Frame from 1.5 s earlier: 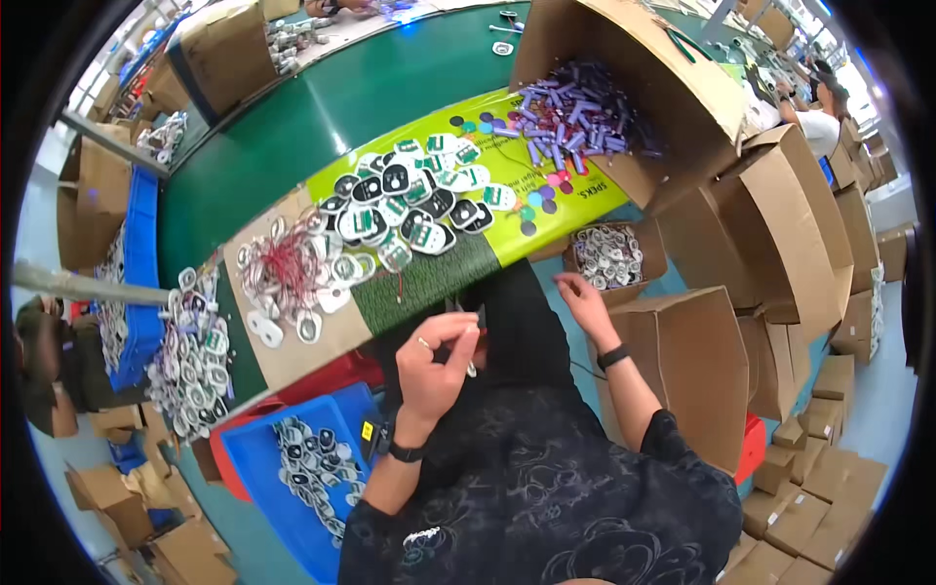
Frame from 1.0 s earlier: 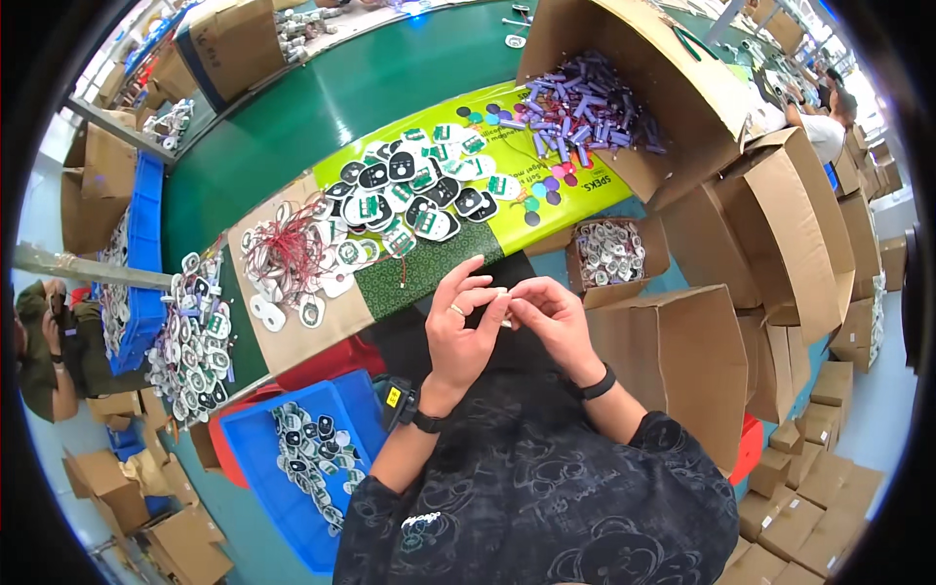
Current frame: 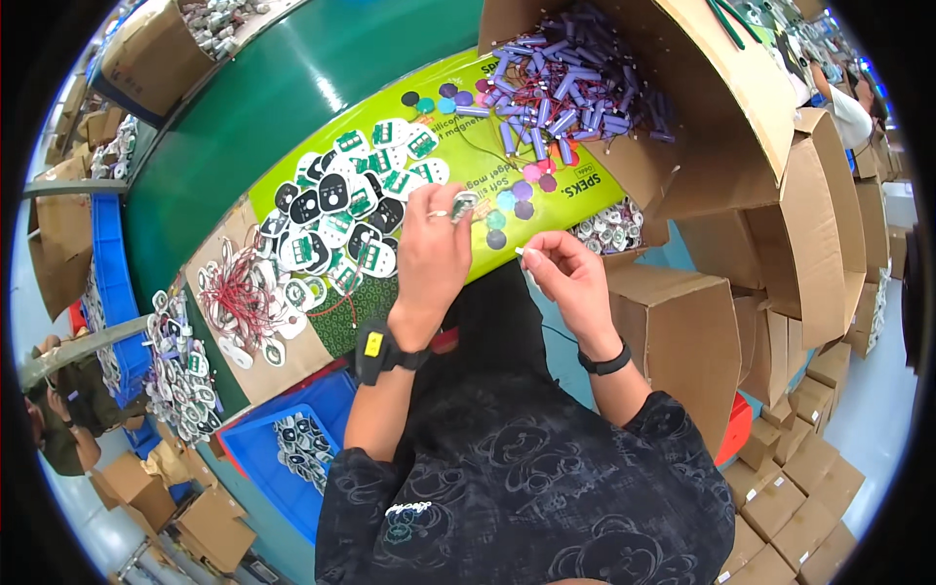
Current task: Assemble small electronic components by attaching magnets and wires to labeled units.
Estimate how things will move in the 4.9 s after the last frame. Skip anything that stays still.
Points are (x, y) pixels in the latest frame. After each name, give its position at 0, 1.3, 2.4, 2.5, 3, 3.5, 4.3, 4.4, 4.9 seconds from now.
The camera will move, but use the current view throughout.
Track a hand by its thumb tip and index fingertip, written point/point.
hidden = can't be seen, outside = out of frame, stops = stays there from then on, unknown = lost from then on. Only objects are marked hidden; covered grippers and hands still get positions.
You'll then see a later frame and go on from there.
white oval unit with green circuit board: (462, 206) (302, 351) (394, 337) (397, 343) (390, 338) (369, 331) (351, 318) (352, 316) (356, 323)
white LED plate with red wires: hidden hidden hidden hidden (439, 317) (432, 322) (413, 319) stops
purple battery with wire lead: (507, 139) (507, 139) (507, 139) (512, 136) (479, 157) (477, 237) hidden hidden hidden
left hand: (466, 216)/(460, 191) (341, 327)/(338, 297) (395, 329)/(392, 303) (400, 335)/(396, 311) (396, 331)/(390, 307) (384, 325)/(394, 315) (392, 308)/(394, 299) (393, 308)/(395, 300) (387, 304)/(396, 291)
right hand: (526, 257)/(524, 250) (362, 319)/(357, 310) (512, 171)/(516, 161) (514, 169)/(523, 159) (486, 213)/(480, 206) (481, 209)/(478, 193) (414, 313)/(412, 296) (412, 306)/(409, 294) (414, 302)/(414, 294)

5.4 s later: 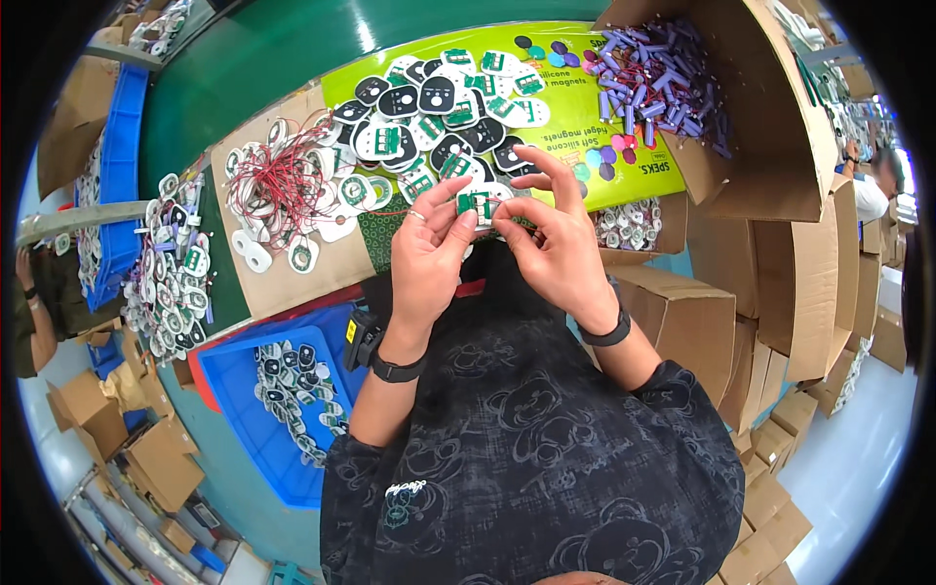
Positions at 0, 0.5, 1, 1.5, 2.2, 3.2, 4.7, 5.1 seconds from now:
white oval unit with green circuit board: (483, 206) (481, 206) (476, 202) (475, 199) (460, 202) (495, 215) (335, 10) (344, 17)
white LED plate with red wires: hidden hidden hidden hidden (468, 255) (480, 259) outside outside
purple battery with wire lead: hidden hidden hidden hidden hidden (499, 259) outside outside
left hand: (472, 212)/(468, 178) (472, 217)/(467, 183) (467, 212)/(460, 178) (465, 215)/(459, 184) (451, 207)/(445, 180) (476, 238)/(474, 203) outside (478, 193)/(470, 167)
right hand: (502, 223)/(506, 217) (504, 223)/(504, 215) (498, 218)/(500, 210) (495, 216)/(497, 208) (480, 213)/(481, 210) (529, 228)/(523, 220) (550, 158)/(551, 154) (550, 152)/(550, 143)

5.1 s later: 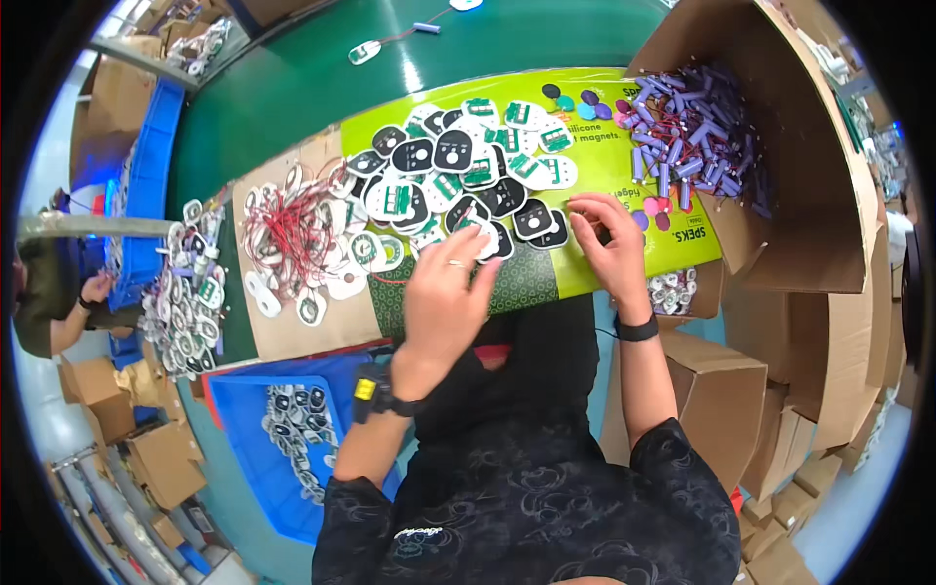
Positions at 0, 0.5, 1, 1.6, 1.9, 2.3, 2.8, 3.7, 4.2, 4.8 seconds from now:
white oval unit with green circuit board: (480, 238) (504, 202) (429, 360) (434, 356) (412, 330) (441, 313) (448, 314) (457, 307) (458, 316) (463, 293)
white LED plate with red wires: (364, 249) (364, 249) (364, 249) (397, 277) hidden hidden hidden hidden hidden hidden
left hand: (492, 263)/(485, 234) (488, 214)/(489, 203) (418, 370)/(410, 334) (423, 362)/(425, 341) (409, 341)/(417, 328) (441, 323)/(453, 307) (453, 327)/(458, 308) (443, 309)/(443, 279) (450, 318)/(450, 290) (454, 290)/(458, 269)
right hand: (576, 217)/(576, 207) (582, 213)/(577, 208) (470, 295)/(461, 273) (432, 285)/(418, 274) (488, 360)/(466, 367) (479, 370)/(473, 332) (481, 333)/(478, 320) (476, 320)/(476, 311) (476, 312)/(475, 305) (477, 292)/(474, 287)

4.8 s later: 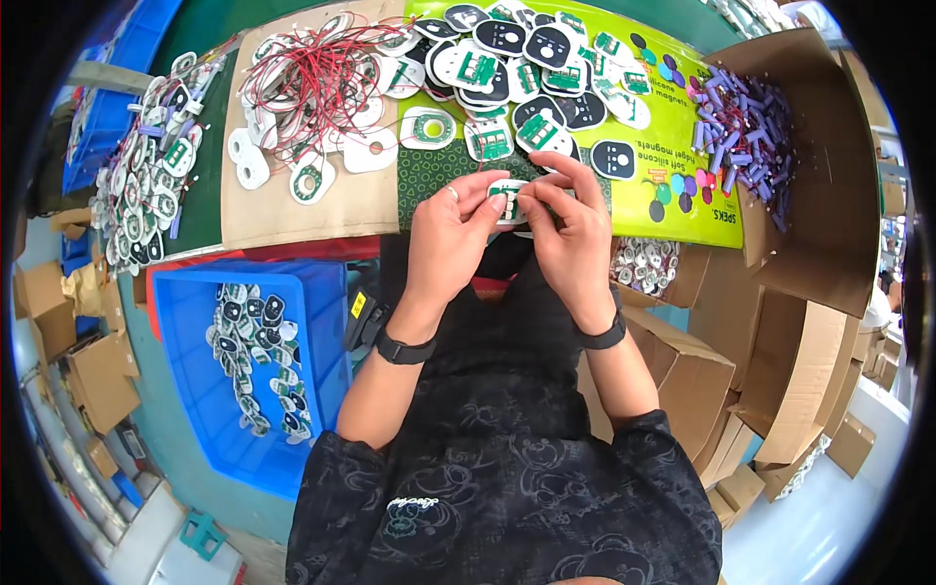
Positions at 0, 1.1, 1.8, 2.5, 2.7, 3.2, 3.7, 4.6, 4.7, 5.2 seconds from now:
white oval unit with green circuit board: (509, 200) (541, 188) (543, 190) (555, 178) (553, 174) (550, 175) (545, 171) (544, 168) (540, 169) (539, 161)
white LED plate with red wires: hidden (564, 236) (564, 236) (553, 238) (549, 235) (545, 238) (543, 240) (540, 238) stops
purple battery with wire lead: hidden (713, 175) (694, 184) hidden hidden hidden hidden hidden hidden hidden
left hand: (499, 194)/(504, 174) (526, 180)/(531, 158) (527, 181)/(532, 159) (534, 187)/(550, 183) (547, 198)/(548, 185) (544, 195)/(547, 182) (528, 173)/(535, 143) (529, 172)/(532, 140) (526, 173)/(528, 142) (524, 165)/(525, 133)
right hand: (528, 202)/(527, 196) (667, 194)/(673, 180) (650, 222)/(652, 209) (603, 190)/(601, 192) (574, 192)/(576, 194) (564, 206)/(566, 198) (564, 201)/(571, 188) (557, 189)/(562, 178) (557, 190)/(559, 180) (549, 183)/(553, 175)

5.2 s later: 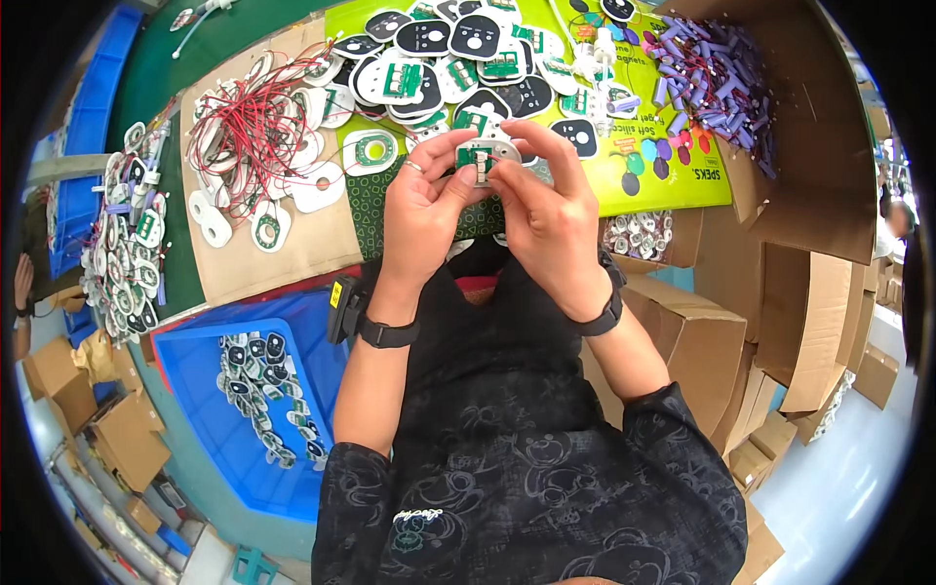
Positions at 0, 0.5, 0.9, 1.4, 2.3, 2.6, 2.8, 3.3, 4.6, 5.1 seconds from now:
white oval unit with green circuit board: (487, 161) (546, 209) hidden hidden outside stops
white LED plate with red wires: (502, 240) (543, 266) (674, 346) outside outside stops
purple battery with wire lead: hidden hidden (861, 338) outside outside stops
black-faced oval unit with green circuit board: (617, 7) (617, 7) (617, 7) (617, 7) (617, 7) (617, 7) (617, 7) outside outside (640, 10)
purple battery with wire lead: hidden hidden hidden hidden hidden hidden hidden hidden (699, 103) (662, 110)
left hand: (475, 167)/(471, 131) (486, 188)/(483, 155) (709, 81)/outside unknown
right hand: (505, 181)/(506, 172) (517, 209)/(519, 196) (641, 135)/(638, 126) (617, 139)/(617, 132) (614, 140)/(617, 132) (615, 139)/(618, 133) (627, 139)/(631, 131) (621, 139)/(626, 131) (677, 6)/(657, 22) (634, 45)/(617, 53)

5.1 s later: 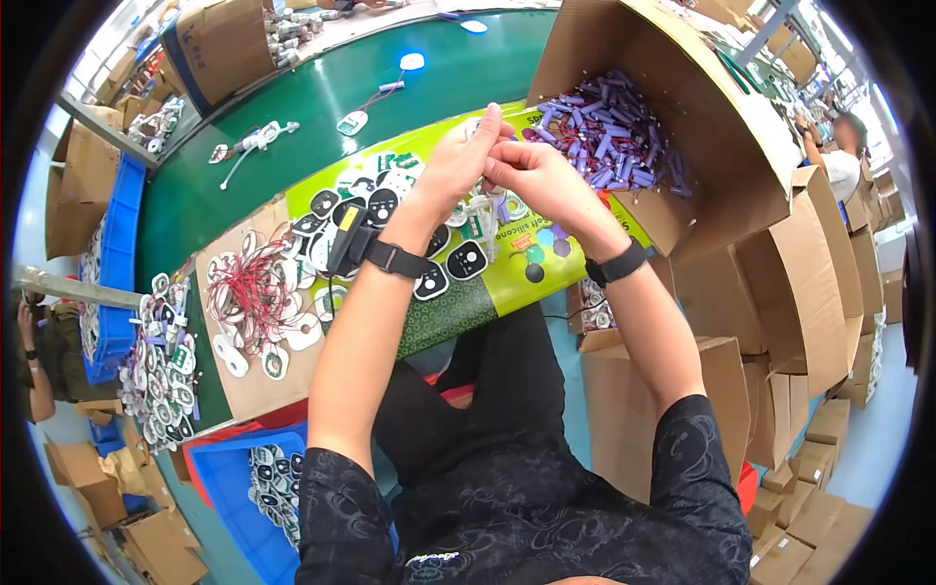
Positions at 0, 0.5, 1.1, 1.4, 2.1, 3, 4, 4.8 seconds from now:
black-faced oval unit with green circuit board: (475, 132) (484, 165) (462, 172) (462, 166) (470, 164) (463, 166) (459, 163) (472, 174)
purple battery with wire lead: (524, 204) (503, 223) (493, 235) (514, 260) (558, 315) hidden (577, 213) hidden
left hand: (498, 112)/(512, 141) (470, 123)/(508, 160) (445, 138)/(491, 173) (438, 145)/(491, 161) (446, 129)/(496, 152) (434, 135)/(489, 146) (438, 137)/(481, 138) (501, 174)/(497, 174)
right hand: (480, 164)/(475, 174) (498, 161)/(491, 170) (487, 150)/(465, 165) (489, 164)/(477, 190) (630, 297)/(624, 297) (579, 338)/(566, 325) (570, 227)/(571, 206) (512, 199)/(523, 174)

